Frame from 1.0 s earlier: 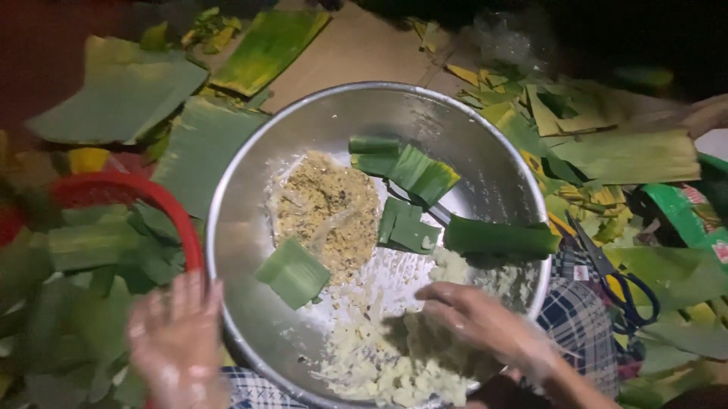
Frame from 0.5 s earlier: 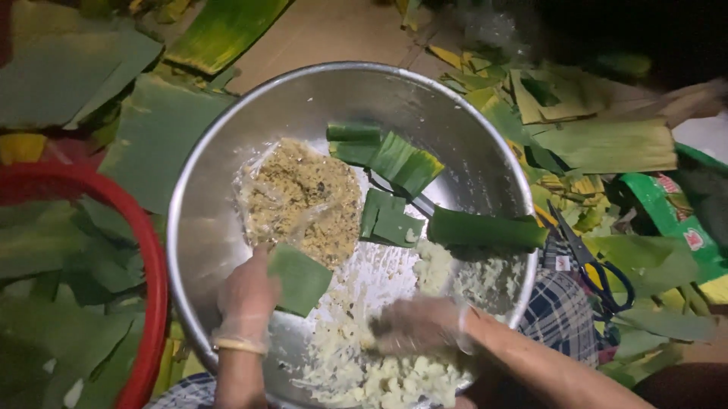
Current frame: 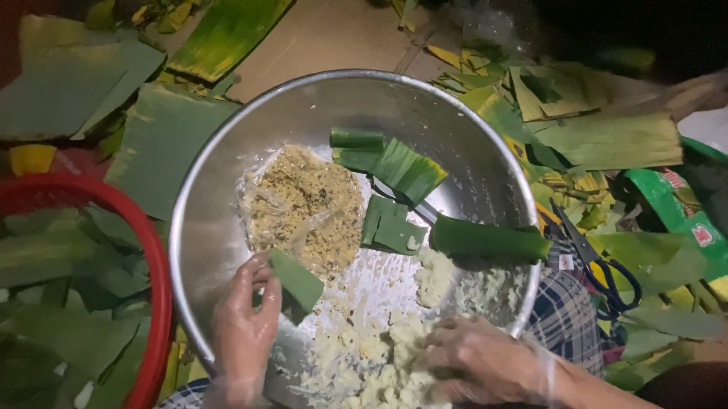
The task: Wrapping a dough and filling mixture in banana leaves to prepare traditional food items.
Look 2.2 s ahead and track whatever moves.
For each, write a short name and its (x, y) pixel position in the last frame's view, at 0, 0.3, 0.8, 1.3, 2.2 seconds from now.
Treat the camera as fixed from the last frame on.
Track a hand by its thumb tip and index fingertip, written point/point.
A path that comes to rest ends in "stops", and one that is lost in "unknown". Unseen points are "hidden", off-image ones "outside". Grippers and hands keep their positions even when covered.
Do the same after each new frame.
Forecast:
rectangular banana leaf piece: (295, 284) (301, 264) (301, 264) (286, 253) (397, 266)
handful of white dough: hidden (406, 375) (349, 301) (258, 298) (277, 294)
left hand: (275, 290)/(265, 257) (344, 308)/(345, 282) (330, 299)/(354, 278) (251, 302)/(247, 287) (279, 291)/(268, 260)
right hand: (424, 388)/(410, 372) (412, 384)/(409, 385) (362, 342)/(343, 295) (320, 248)/(317, 229) outside/(409, 380)

